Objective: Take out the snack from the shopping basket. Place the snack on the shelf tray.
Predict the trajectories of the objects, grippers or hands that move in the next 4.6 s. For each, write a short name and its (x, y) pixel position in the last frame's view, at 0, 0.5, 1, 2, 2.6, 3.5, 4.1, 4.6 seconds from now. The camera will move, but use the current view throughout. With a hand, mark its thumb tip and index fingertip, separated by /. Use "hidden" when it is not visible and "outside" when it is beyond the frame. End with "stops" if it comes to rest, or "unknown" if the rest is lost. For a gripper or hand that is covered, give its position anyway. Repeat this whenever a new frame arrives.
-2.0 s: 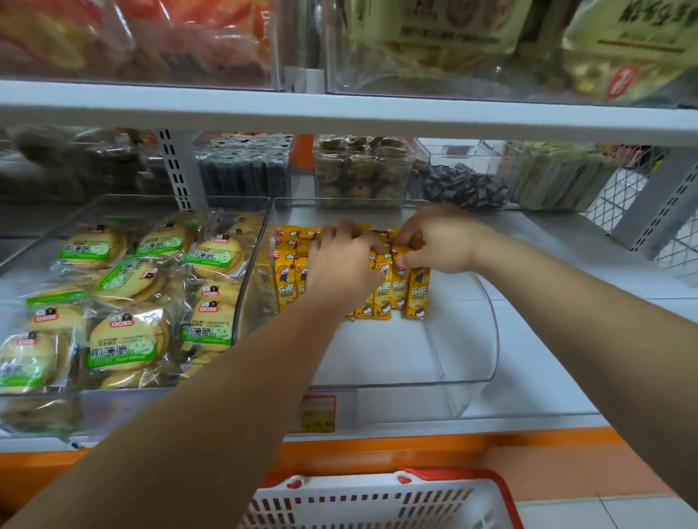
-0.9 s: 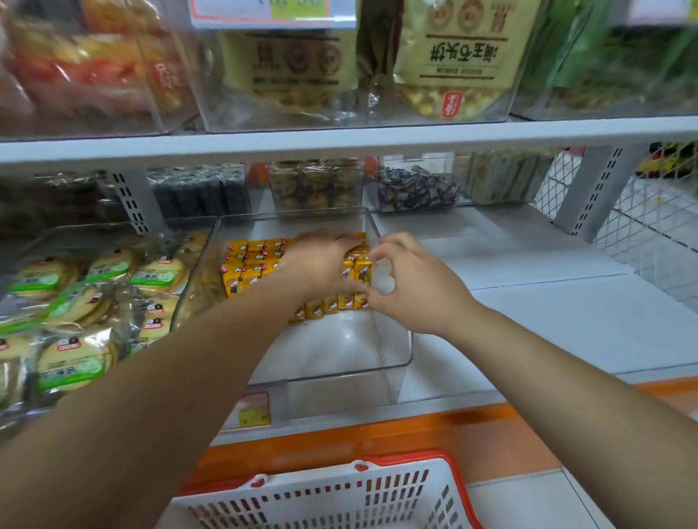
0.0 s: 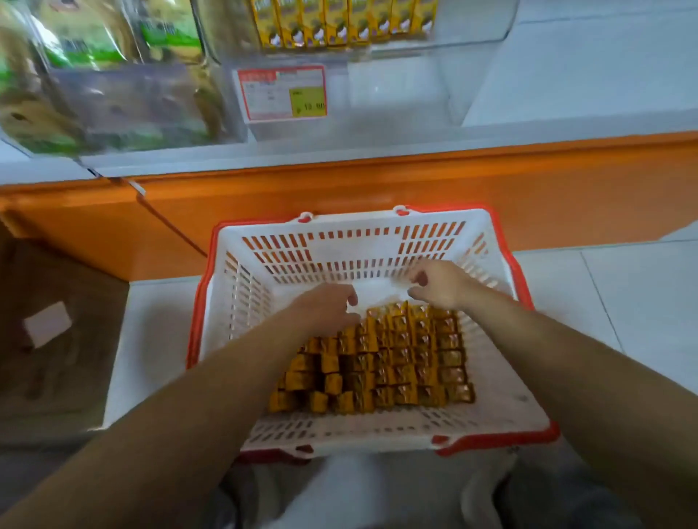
yellow snack packet: hidden hidden (393, 293) (549, 281) (536, 272) (440, 214) (392, 161) (426, 102)
yellow snack packet: hidden hidden hidden (441, 193) (439, 208) (369, 113) (325, 123) (256, 75)
yellow snack packet: hidden hidden hidden (344, 127) (363, 147) (312, 76) (289, 93) (222, 33)
yellow snack packet: hidden hidden hidden (311, 148) (333, 165) (269, 86) (255, 80) (187, 16)
left hand: (359, 315)/(353, 303) (385, 308)/(374, 298) (398, 319)/(384, 311) (386, 104)/(347, 137) (396, 215)/(365, 179) (362, 48)/(349, 75) (329, 70)/(317, 80) (292, 41)/(262, 39)
right hand: (410, 292)/(415, 286) (376, 302)/(398, 308) (392, 284)/(411, 304) (466, 186)/(439, 229) (430, 112)/(388, 225) (332, 108)/(355, 74) (332, 130)/(324, 57) (367, 10)/(369, 24)

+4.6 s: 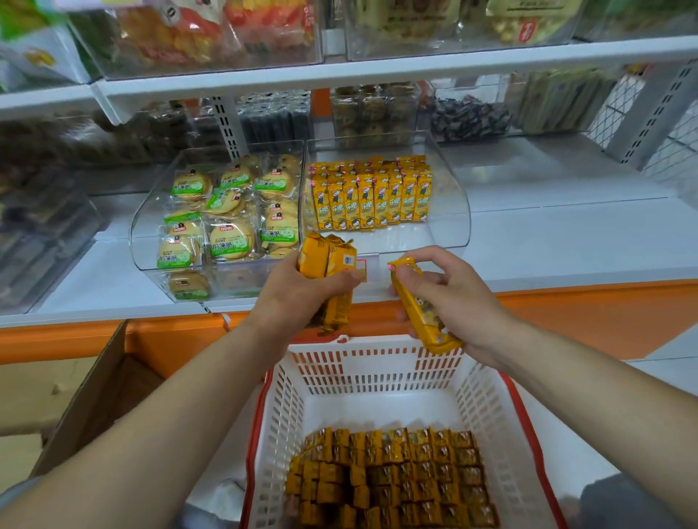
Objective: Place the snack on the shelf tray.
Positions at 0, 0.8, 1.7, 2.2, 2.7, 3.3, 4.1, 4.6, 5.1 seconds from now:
yellow snack packet: (423, 308) (324, 209) (317, 208) stops
yellow snack packet: (340, 284) (253, 244) (312, 235) (345, 238) (338, 197) (328, 222) (335, 211) stops
yellow snack packet: (327, 267) (253, 223) (301, 225) (318, 233) (269, 229) (261, 231) (276, 231) (363, 243) (369, 239)
yellow snack packet: (313, 262) (238, 226) (289, 223) (293, 223) (247, 220) (240, 222) (256, 223) (329, 232) (320, 231)
left hand: (360, 274)/(343, 265) (279, 240)/(257, 220) (333, 222)/(327, 229) (322, 230)/(319, 224) (277, 230)/(270, 220) (267, 229)/(258, 224) (282, 230)/(273, 223) (365, 250)/(364, 228) (350, 238)/(346, 233)
right hand: (396, 270)/(395, 264) (322, 203)/(325, 186) (305, 259)/(316, 227) (349, 247)/(344, 222) (346, 206)/(347, 169) (338, 225)/(337, 204) (340, 205)/(343, 178) (360, 229)/(366, 210) (366, 242)/(365, 229)

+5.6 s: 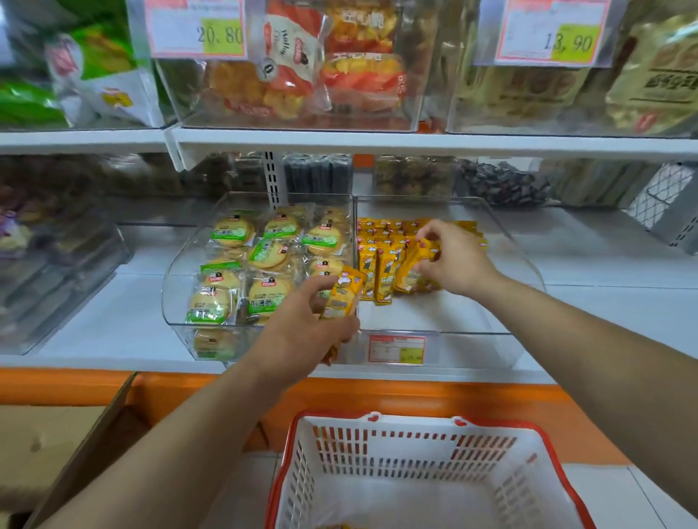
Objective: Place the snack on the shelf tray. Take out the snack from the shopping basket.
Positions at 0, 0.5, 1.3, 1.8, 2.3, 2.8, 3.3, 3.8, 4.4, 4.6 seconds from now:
yellow snack packet: (342, 300) (336, 295) (428, 319) (427, 322) (422, 276) stops
yellow snack packet: hidden hidden hidden hidden hidden hidden hidden hidden outside (395, 522)
yellow snack packet: hidden hidden hidden hidden hidden hidden hidden hidden outside (355, 513)
left hand: (357, 315)/(339, 272) (356, 310)/(334, 273) (440, 329)/(417, 298) (431, 318)/(429, 290) (385, 323)/(355, 287) (388, 322)/(355, 288) (418, 489)/(410, 459) outside/(356, 508) outside (368, 528)/(363, 518)
right hand: (412, 271)/(417, 243) (396, 276)/(402, 247) (455, 327)/(468, 324) (430, 303)/(427, 268) (425, 270)/(432, 250) (423, 273)/(431, 246) (464, 450)/(460, 437) outside/(384, 520) outside (392, 510)/(390, 516)

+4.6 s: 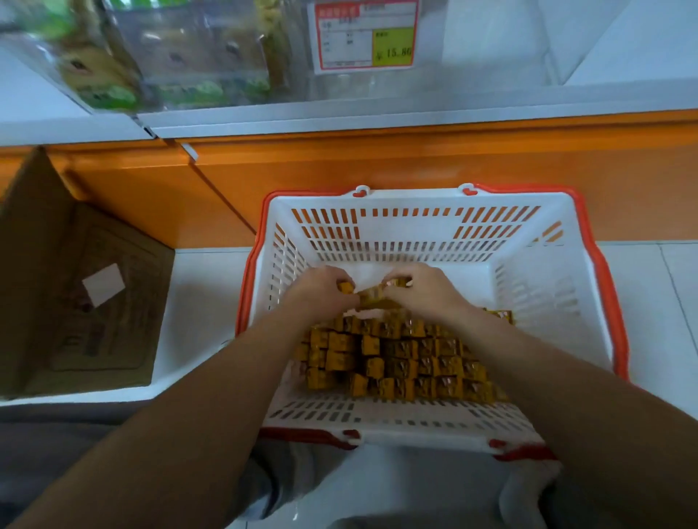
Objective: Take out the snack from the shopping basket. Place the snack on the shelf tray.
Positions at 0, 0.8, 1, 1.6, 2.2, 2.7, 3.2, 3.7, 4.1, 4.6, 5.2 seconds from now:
yellow snack packet: (384, 292) (618, 344) (575, 300) (576, 241) (550, 218) (545, 139) (497, 39) outside outside outside outside
yellow snack packet: hidden (542, 346) (512, 298) (510, 232) (505, 202) (437, 162) (402, 77) outside outside outside outside
yellow snack packet: hidden (486, 192) (480, 147) hidden hidden hidden hidden hidden hidden hidden hidden
yellow snack packet: (346, 288) (433, 227) (433, 169) (418, 34) (440, 206) (385, 198) (364, 142) outside outside outside outside
left hand: (358, 299)/(354, 292) (503, 90)/(474, 167) (521, 49)/(476, 125) outside/(452, 13) (556, 181)/(492, 130) (455, 166)/(430, 137) (425, 72)/(395, 72) outside outside outside outside
right hand: (381, 283)/(379, 287) (456, 316)/(497, 205) (435, 241)/(497, 167) (471, 77)/(463, 75) (480, 7)/(491, 96) outside/(542, 61) outside/(494, 42) outside outside outside outside

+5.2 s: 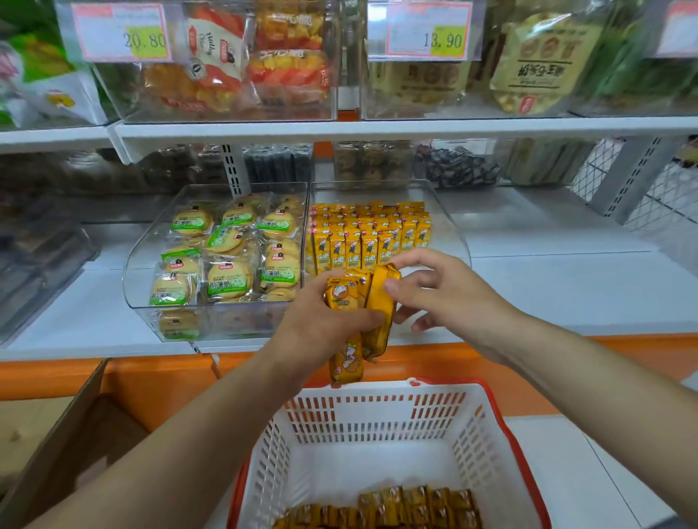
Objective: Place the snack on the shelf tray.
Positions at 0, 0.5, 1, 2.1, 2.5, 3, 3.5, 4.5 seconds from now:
yellow snack packet: (380, 309) (399, 307) (407, 343) (399, 251) stops
yellow snack packet: hidden (371, 299) (361, 288) (325, 266) (346, 277) (408, 308) (421, 284) (425, 243)
yellow snack packet: (346, 327) (348, 338) (340, 328) (313, 307) (330, 317) (385, 349) (353, 325) (339, 308)
left hand: (384, 314)/(368, 277) (385, 324)/(374, 299) (379, 318)/(365, 300) (344, 284)/(332, 272) (365, 296)/(353, 285) (424, 322)/(416, 313) (380, 289)/(375, 288) (369, 275)/(370, 266)
right hand: (382, 283)/(382, 264) (414, 285)/(397, 263) (406, 342)/(391, 315) (402, 250)/(405, 227) (399, 266)/(400, 248) (402, 304)/(409, 302) (434, 290)/(441, 279) (422, 251)/(420, 221)

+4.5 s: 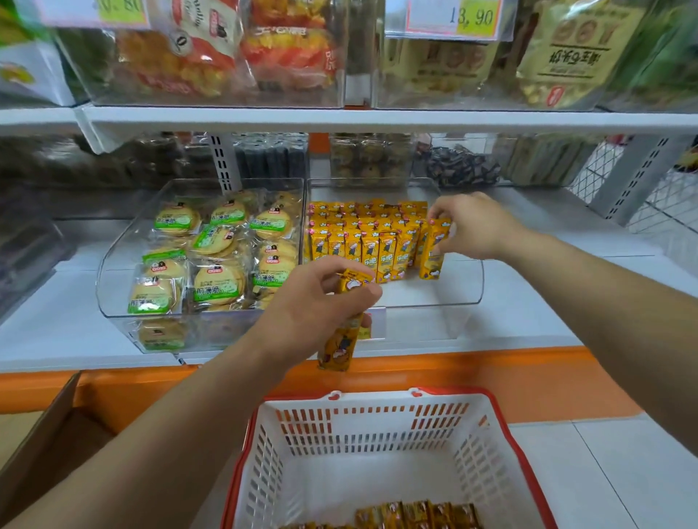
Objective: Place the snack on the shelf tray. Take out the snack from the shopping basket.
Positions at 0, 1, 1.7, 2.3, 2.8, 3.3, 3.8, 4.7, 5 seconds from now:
yellow snack packet: (345, 322) (386, 292) (433, 291) (440, 234) (422, 237) (428, 239) (424, 248) (416, 264) (416, 264)
left hand: (379, 284)/(379, 274) (373, 264)/(358, 271) (428, 296)/(414, 302) (409, 248)/(406, 221) (401, 238)/(395, 226) (411, 241)/(403, 215) (438, 258)/(429, 210) (396, 424)/(389, 415) (378, 491)/(367, 477)
right hand: (429, 254)/(427, 223) (432, 248)/(437, 238) (453, 279)/(445, 245) (449, 233)/(451, 208) (423, 235)/(421, 213) (425, 229)/(428, 208) (450, 301)/(458, 218) (449, 413)/(451, 403) (425, 488)/(427, 479)

